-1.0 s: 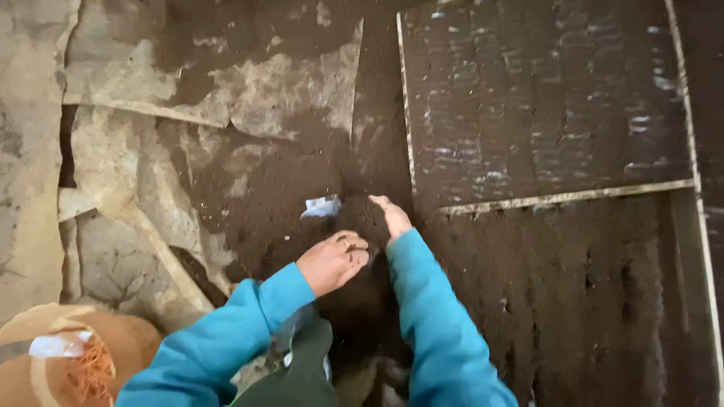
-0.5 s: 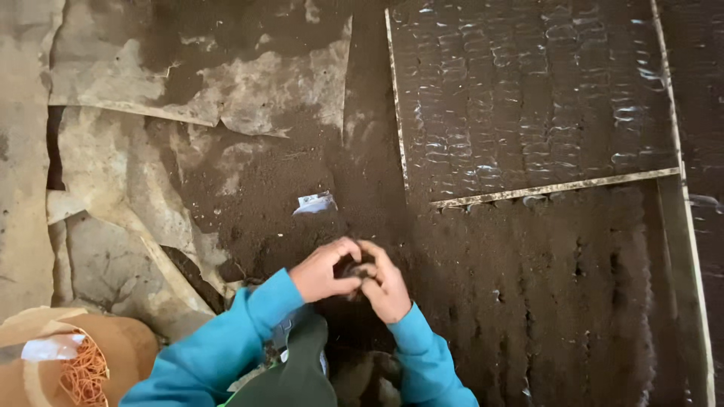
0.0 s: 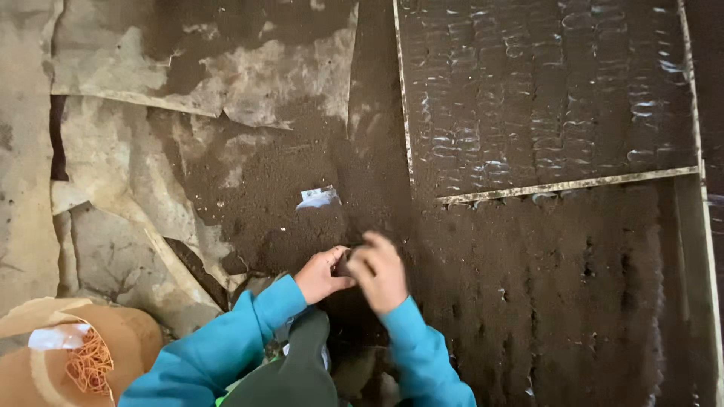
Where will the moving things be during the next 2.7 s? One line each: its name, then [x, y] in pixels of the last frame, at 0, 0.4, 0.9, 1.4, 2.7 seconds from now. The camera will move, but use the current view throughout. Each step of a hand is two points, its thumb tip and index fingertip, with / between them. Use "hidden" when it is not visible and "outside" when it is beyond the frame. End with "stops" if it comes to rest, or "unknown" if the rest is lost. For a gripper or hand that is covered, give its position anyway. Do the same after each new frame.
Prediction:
small soil-filled plastic bag: [346, 262] [344, 262] [341, 264] [365, 266] hidden
right hand: [354, 256]/[362, 251] [363, 250]/[352, 249] [357, 261]/[350, 252] [383, 274]/[384, 268] [675, 202]/[653, 189]

